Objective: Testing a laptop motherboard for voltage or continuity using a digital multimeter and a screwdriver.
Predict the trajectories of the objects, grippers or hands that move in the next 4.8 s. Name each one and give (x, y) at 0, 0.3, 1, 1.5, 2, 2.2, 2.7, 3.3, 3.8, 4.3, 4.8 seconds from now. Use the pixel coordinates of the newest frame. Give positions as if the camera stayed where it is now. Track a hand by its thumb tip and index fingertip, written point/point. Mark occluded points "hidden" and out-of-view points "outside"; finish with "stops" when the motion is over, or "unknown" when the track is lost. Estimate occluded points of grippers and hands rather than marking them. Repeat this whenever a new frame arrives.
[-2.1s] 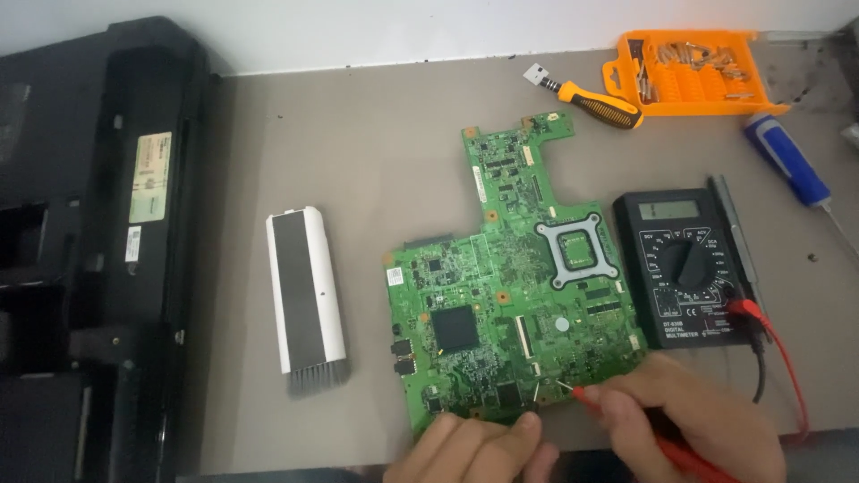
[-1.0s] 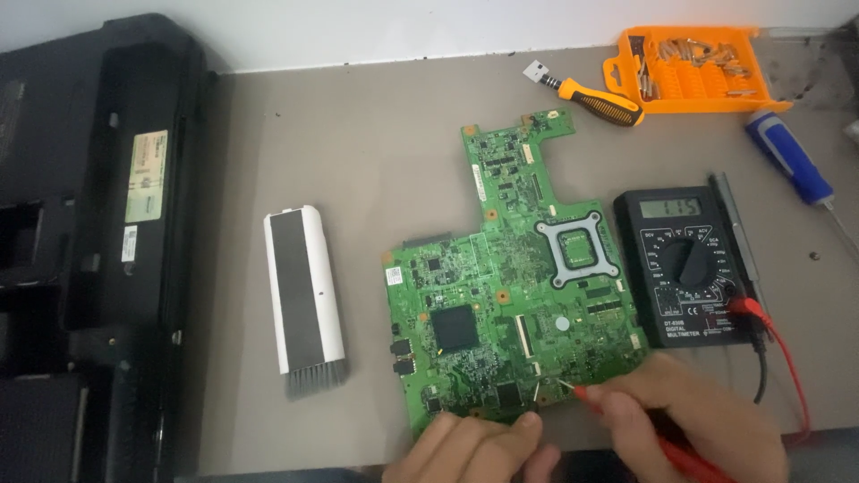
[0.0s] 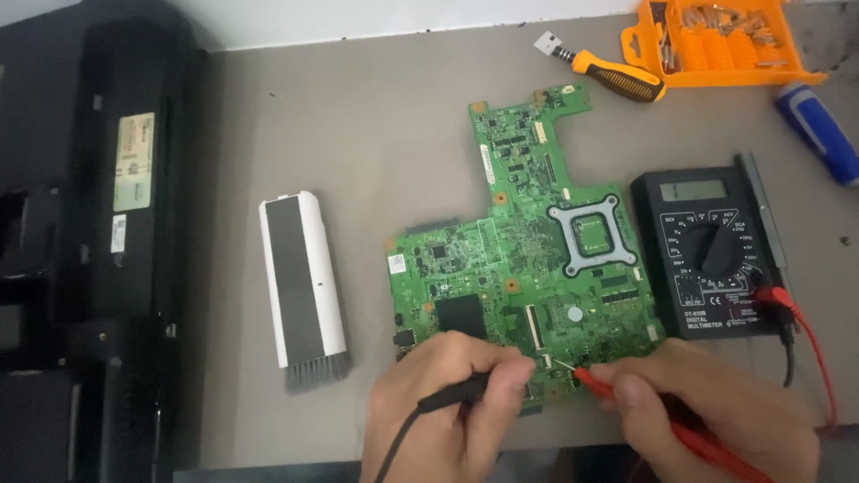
black multimeter probe: (467, 389) (474, 395) (480, 405) (481, 406) (482, 407) (481, 409) (480, 406) (481, 407) (484, 408) (481, 421) (484, 418)
left hand: (514, 364)/(516, 377) (537, 371)/(521, 373) (544, 378)/(521, 375) (546, 378)/(528, 375) (550, 374)/(532, 376) (548, 367)/(536, 381) (546, 369)/(536, 376) (549, 361)/(536, 380) (549, 373)/(533, 381) (550, 379)/(533, 389) (555, 377)/(537, 380)

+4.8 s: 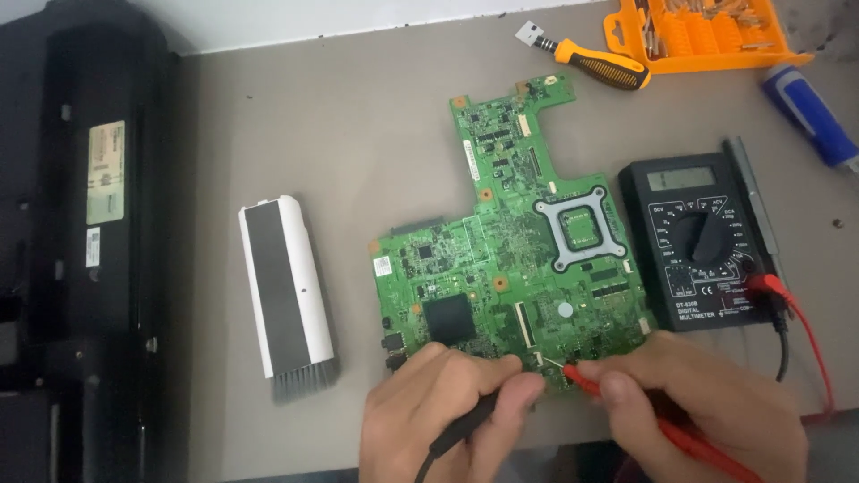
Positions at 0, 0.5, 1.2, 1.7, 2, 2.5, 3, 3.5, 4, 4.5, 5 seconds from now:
red multimeter probe: (655, 425) (656, 424) (656, 421) (657, 410) (658, 407) (672, 411) (672, 407) (673, 405) (667, 405) (666, 406) (668, 397)
right hand: (597, 365)/(573, 386) (598, 368)/(576, 381) (601, 363)/(578, 391) (593, 360)/(574, 373) (602, 351)/(574, 371) (615, 351)/(594, 386) (616, 353)/(589, 377) (615, 348)/(587, 375) (607, 349)/(578, 369) (600, 360)/(578, 371) (607, 343)/(579, 365)

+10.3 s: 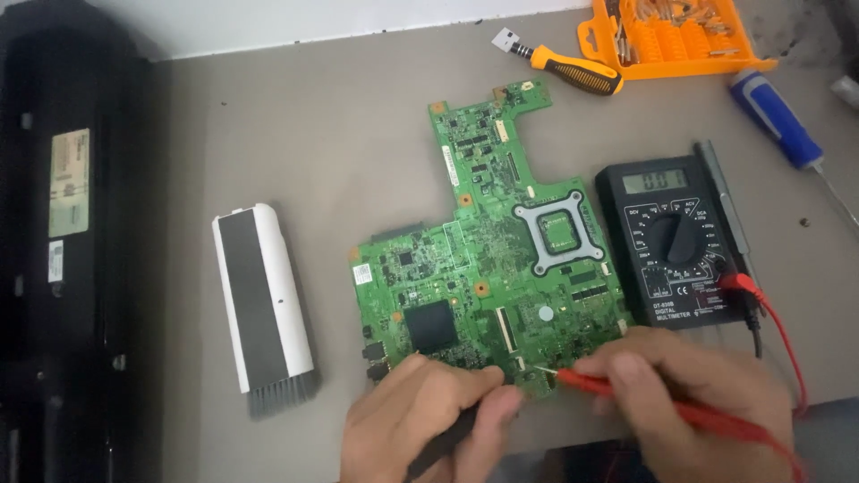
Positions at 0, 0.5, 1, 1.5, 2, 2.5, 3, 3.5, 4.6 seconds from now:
red multimeter probe: (671, 408) (658, 400) (661, 408) (652, 406) (623, 393) (618, 389) (609, 386) (608, 384) (616, 392)
black multimeter probe: (448, 439) (368, 415) (398, 421) (416, 420) (419, 426) (423, 429) (436, 422) (436, 424) (428, 432)
left hand: (514, 385)/(504, 395) (406, 372)/(434, 393) (453, 377)/(457, 390) (468, 369)/(479, 376) (477, 372)/(471, 376) (483, 373)/(473, 378) (496, 373)/(488, 374) (495, 378)/(497, 372) (486, 371)/(484, 378)
right hand: (598, 352)/(569, 377) (599, 351)/(579, 357) (596, 363)/(576, 356) (618, 357)/(576, 354) (566, 338)/(558, 364) (556, 340)/(548, 369) (548, 333)/(545, 372) (548, 333)/(539, 365) (555, 334)/(547, 372)

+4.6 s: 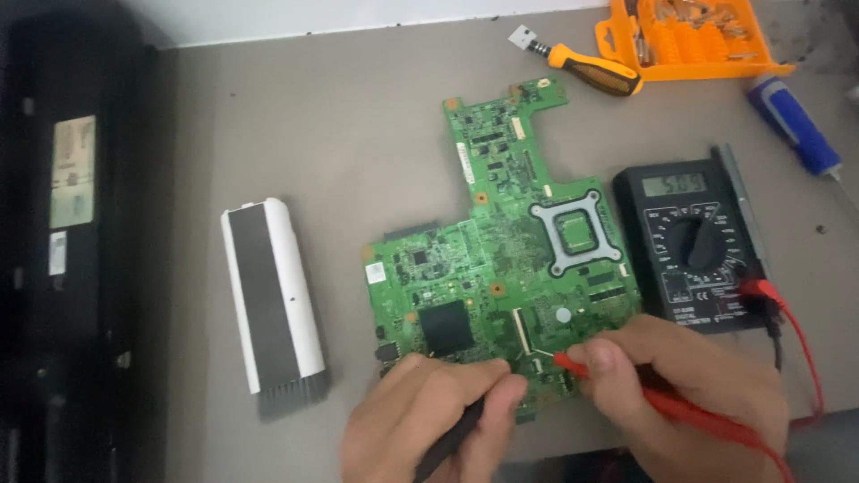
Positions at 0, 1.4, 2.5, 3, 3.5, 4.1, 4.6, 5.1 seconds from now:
right hand: (583, 336)/(570, 374) (579, 339)/(563, 366) (577, 337)/(562, 364) (576, 337)/(564, 368) (574, 337)/(562, 372) (598, 329)/(580, 361) (584, 333)/(570, 360) (582, 333)/(567, 356)

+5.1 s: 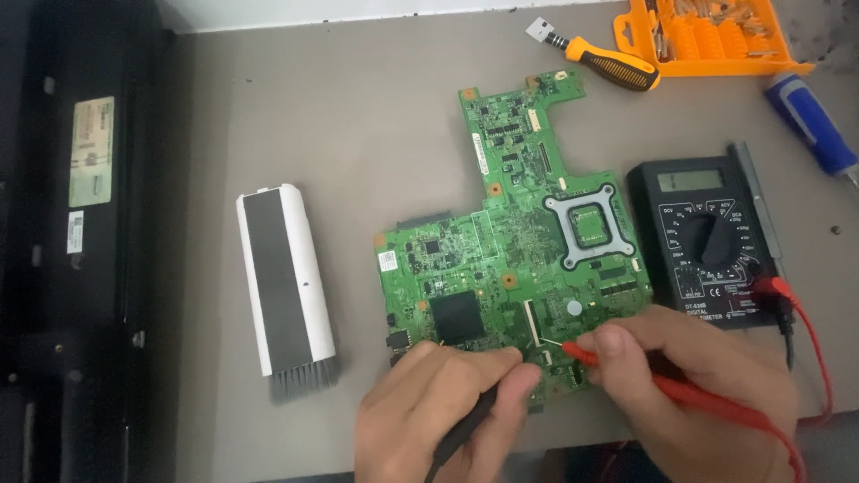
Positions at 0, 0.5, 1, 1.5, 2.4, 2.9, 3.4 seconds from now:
red multimeter probe: (656, 384) (652, 385) (652, 386) (653, 386) (716, 395) (783, 258) (753, 251)
left hand: (533, 363)/(525, 372) (532, 362)/(520, 372) (532, 361)/(526, 371) (535, 367)/(526, 371) (524, 364)/(529, 370) (526, 364)/(532, 364) (526, 377)/(530, 398)
right hand: (596, 323)/(578, 346) (594, 325)/(577, 348) (595, 324)/(576, 351) (595, 326)/(578, 353) (843, 387)/(723, 382) (695, 250)/(745, 264) (704, 251)/(750, 255)

